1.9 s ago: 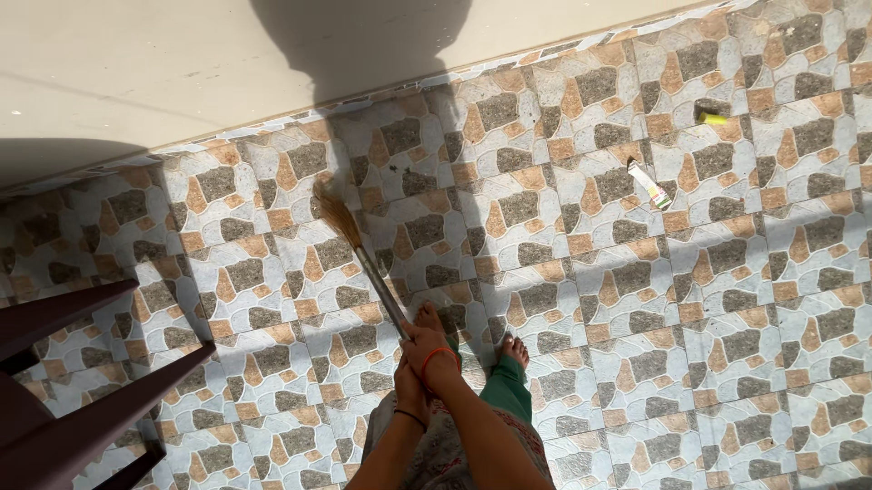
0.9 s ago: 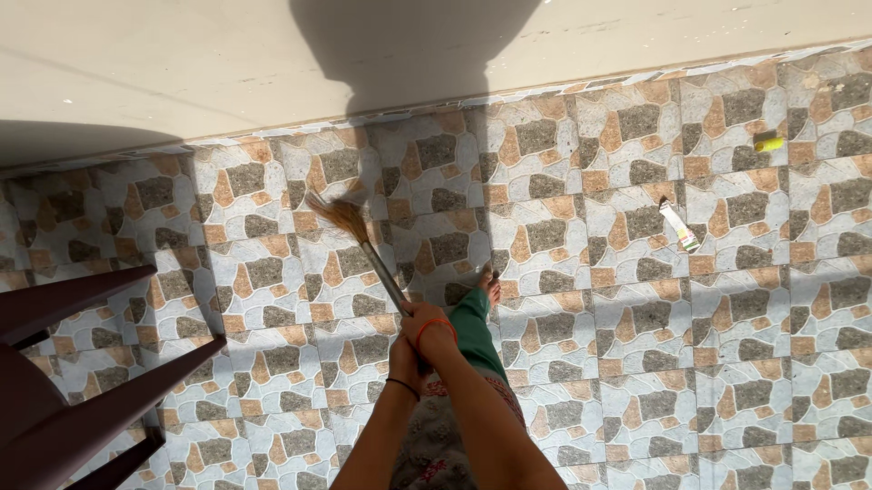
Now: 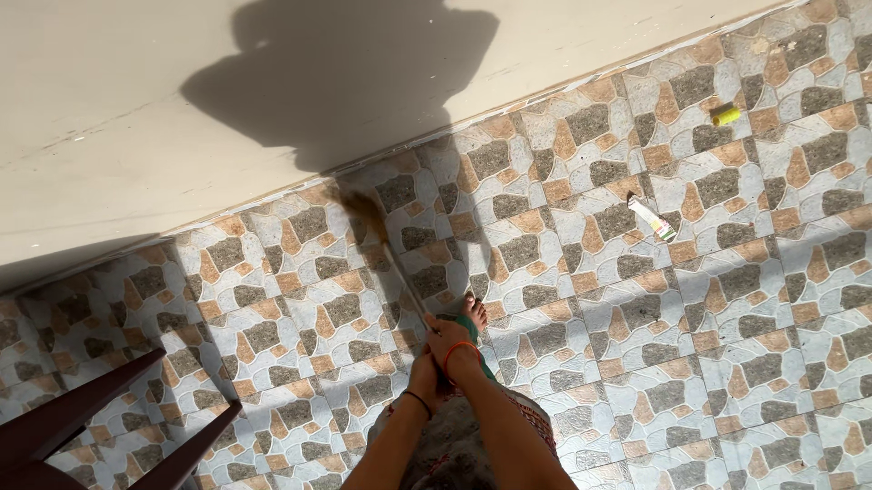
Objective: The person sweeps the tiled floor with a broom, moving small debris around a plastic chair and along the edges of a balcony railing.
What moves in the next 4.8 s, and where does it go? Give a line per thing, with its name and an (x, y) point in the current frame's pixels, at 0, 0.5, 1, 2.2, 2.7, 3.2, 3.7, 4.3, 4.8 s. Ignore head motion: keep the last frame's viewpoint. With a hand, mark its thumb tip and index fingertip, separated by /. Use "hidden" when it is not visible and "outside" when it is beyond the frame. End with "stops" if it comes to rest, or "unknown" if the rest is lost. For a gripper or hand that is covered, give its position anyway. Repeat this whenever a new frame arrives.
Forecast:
grass broom with grey handle: (395, 263) (557, 206) (544, 247) (536, 236) (627, 284) (554, 302) (711, 268) (734, 282) (653, 218)
flattened white tube: (651, 218) (651, 218) (651, 218) (651, 218) (651, 218) (651, 218) (813, 290) (838, 317) (838, 317)
left hand: (436, 343)/(443, 330) (493, 283)/(506, 284) (499, 330)/(509, 329) (511, 341)/(522, 354) (603, 360)/(603, 359) (529, 377)/(537, 390) (611, 353)/(620, 347) (647, 335)/(652, 341) (606, 278)/(608, 294)
right hand: (429, 333)/(427, 317) (501, 278)/(514, 264) (500, 320)/(510, 307) (515, 328)/(513, 310) (626, 354)/(619, 344) (550, 382)/(545, 359) (652, 353)/(655, 339) (681, 332)/(691, 324) (619, 275)/(623, 267)

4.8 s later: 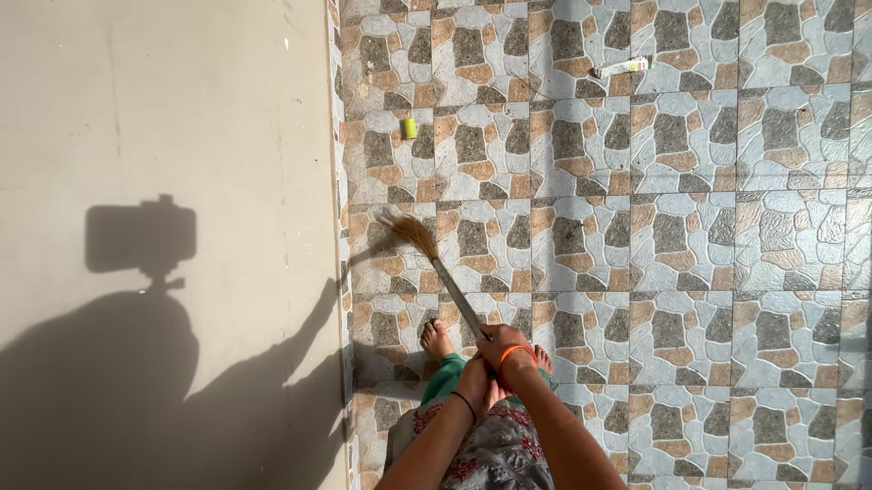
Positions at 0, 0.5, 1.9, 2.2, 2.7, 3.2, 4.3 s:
grass broom with grey handle: (447, 279) (383, 320) (544, 382) (558, 411) (527, 391) (469, 224) (569, 358)
left hand: (487, 333)/(504, 333) (434, 375)/(450, 372) (493, 403)/(488, 390) (520, 428)/(511, 425) (490, 406)/(484, 405) (449, 292)/(457, 282) (497, 356)/(497, 350)
right hand: (479, 341)/(478, 323) (422, 374)/(422, 358) (499, 382)/(482, 383) (524, 411)/(510, 403) (487, 390)/(490, 387) (433, 283)/(450, 273) (495, 349)/(510, 354)

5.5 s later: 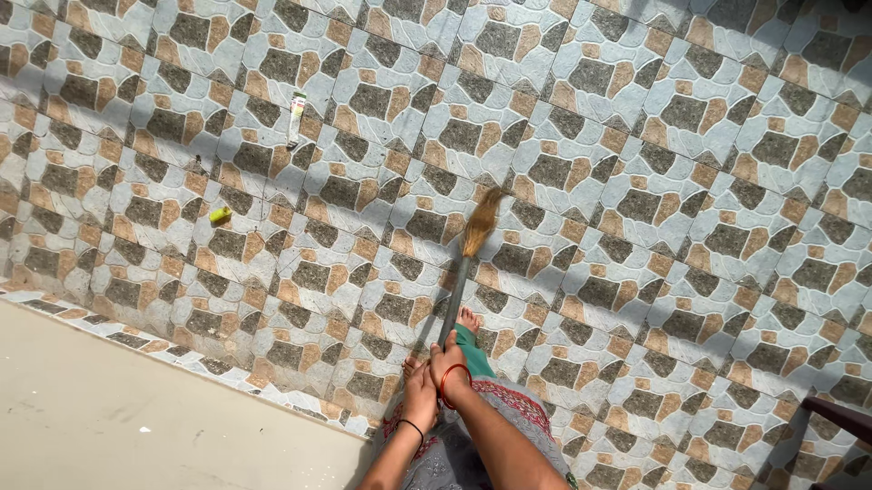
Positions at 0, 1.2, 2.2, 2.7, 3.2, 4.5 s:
grass broom with grey handle: (462, 276) (396, 198) (491, 169) (478, 174) (606, 162) (553, 180)
left hand: (431, 360)/(436, 355) (398, 298)/(401, 279) (443, 271)/(440, 267) (431, 264)/(439, 278) (522, 249)/(521, 247) (486, 220)/(474, 236)
right hand: (434, 344)/(453, 329) (396, 277)/(412, 260) (449, 255)/(479, 240) (435, 247)/(466, 225) (533, 227)/(556, 222) (502, 213)/(511, 221)

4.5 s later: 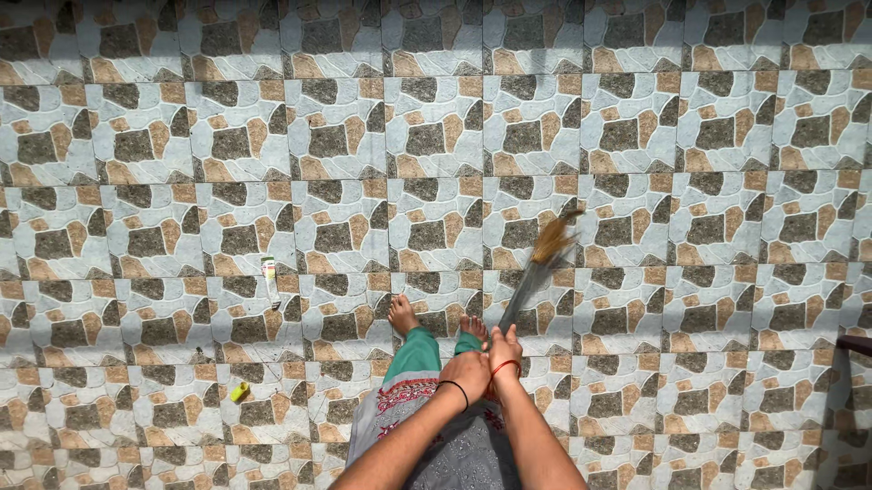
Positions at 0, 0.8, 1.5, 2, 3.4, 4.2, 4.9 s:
grass broom with grey handle: (527, 280) (507, 238) (571, 147) (465, 180) (533, 121) (427, 92) (295, 126)
left hand: (484, 355)/(478, 369) (487, 284)/(467, 302) (551, 244)/(524, 269) (502, 252)/(507, 295) (505, 205)/(470, 220) (432, 188)/(429, 218) (362, 142)/(362, 167)
right hand: (494, 326)/(504, 322) (481, 273)/(490, 269) (541, 236)/(540, 232) (482, 251)/(486, 250) (489, 199)/(496, 194) (429, 197)/(441, 182) (368, 176)/(374, 166)

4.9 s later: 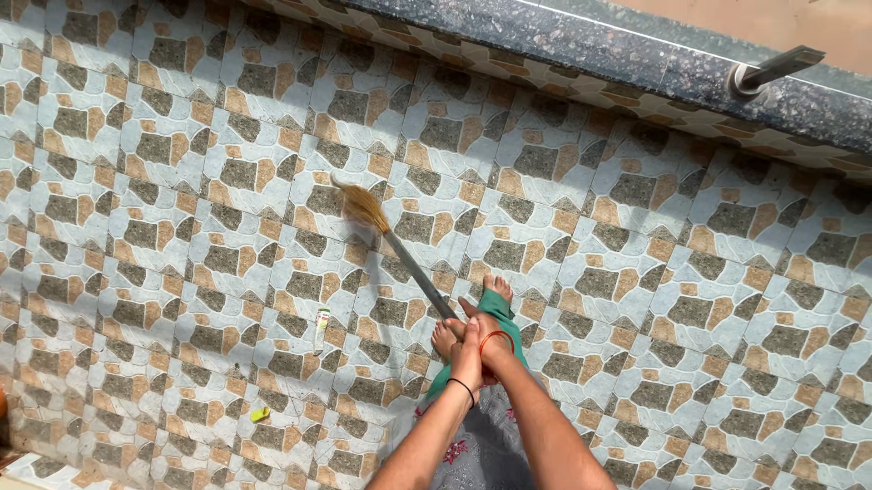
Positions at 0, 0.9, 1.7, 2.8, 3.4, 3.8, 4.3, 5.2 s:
grass broom with grey handle: (406, 259) (526, 156) (490, 90) (419, 183) (468, 227) (305, 200) (430, 173) (271, 139)
left hand: (466, 315)/(455, 320) (572, 305)/(557, 305) (470, 198)/(482, 234) (424, 254)/(437, 295) (442, 277)/(433, 307) (355, 249)/(362, 285) (415, 200)/(417, 231) (287, 148)/(324, 177)
right hand: (455, 322)/(462, 305) (527, 299)/(547, 270) (488, 173)/(468, 205) (424, 269)/(435, 244) (442, 280)/(452, 276) (364, 273)/(372, 250) (417, 222)/(430, 215) (336, 158)/(348, 167)

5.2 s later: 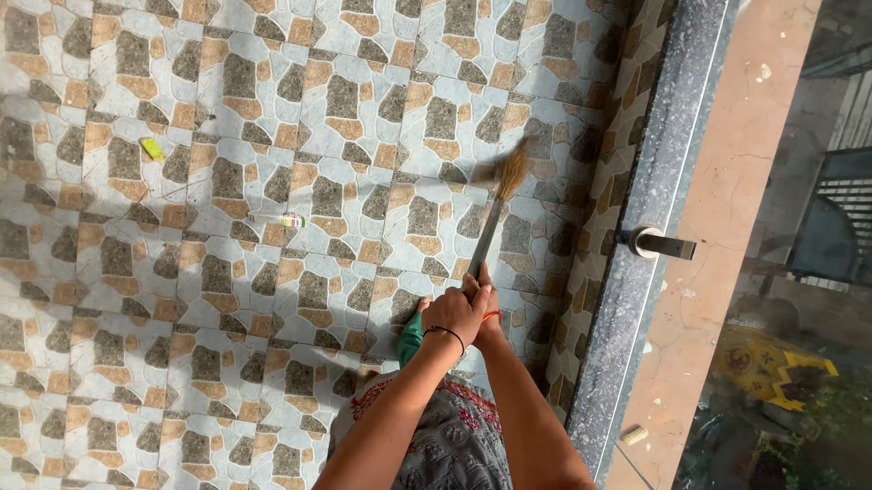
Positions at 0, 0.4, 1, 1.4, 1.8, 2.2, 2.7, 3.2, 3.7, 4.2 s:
grass broom with grey handle: (490, 225) (462, 301) (344, 376) (452, 291) (420, 290) (534, 266) (361, 372) (428, 251) (368, 411) (387, 238)
flattened white tube: (281, 219) (281, 219) (281, 219) (281, 219) (281, 219) (281, 219) (281, 219) (281, 219) (281, 219) (290, 188)
left hand: (488, 287)/(460, 306) (443, 353)/(422, 381) (419, 458)/(407, 446) (498, 369)/(499, 370) (503, 378)/(517, 374) (580, 351)/(592, 360) (483, 400)/(497, 398) (494, 321)/(502, 328) (451, 404)/(463, 401) (446, 325)/(456, 330)
right hand: (475, 277)/(465, 279) (430, 333)/(431, 333) (406, 441)/(405, 411) (486, 360)/(482, 341) (483, 368)/(477, 334) (565, 350)/(560, 325) (456, 404)/(435, 371) (480, 315)/(478, 295) (437, 397)/(422, 393) (422, 306)/(423, 290)

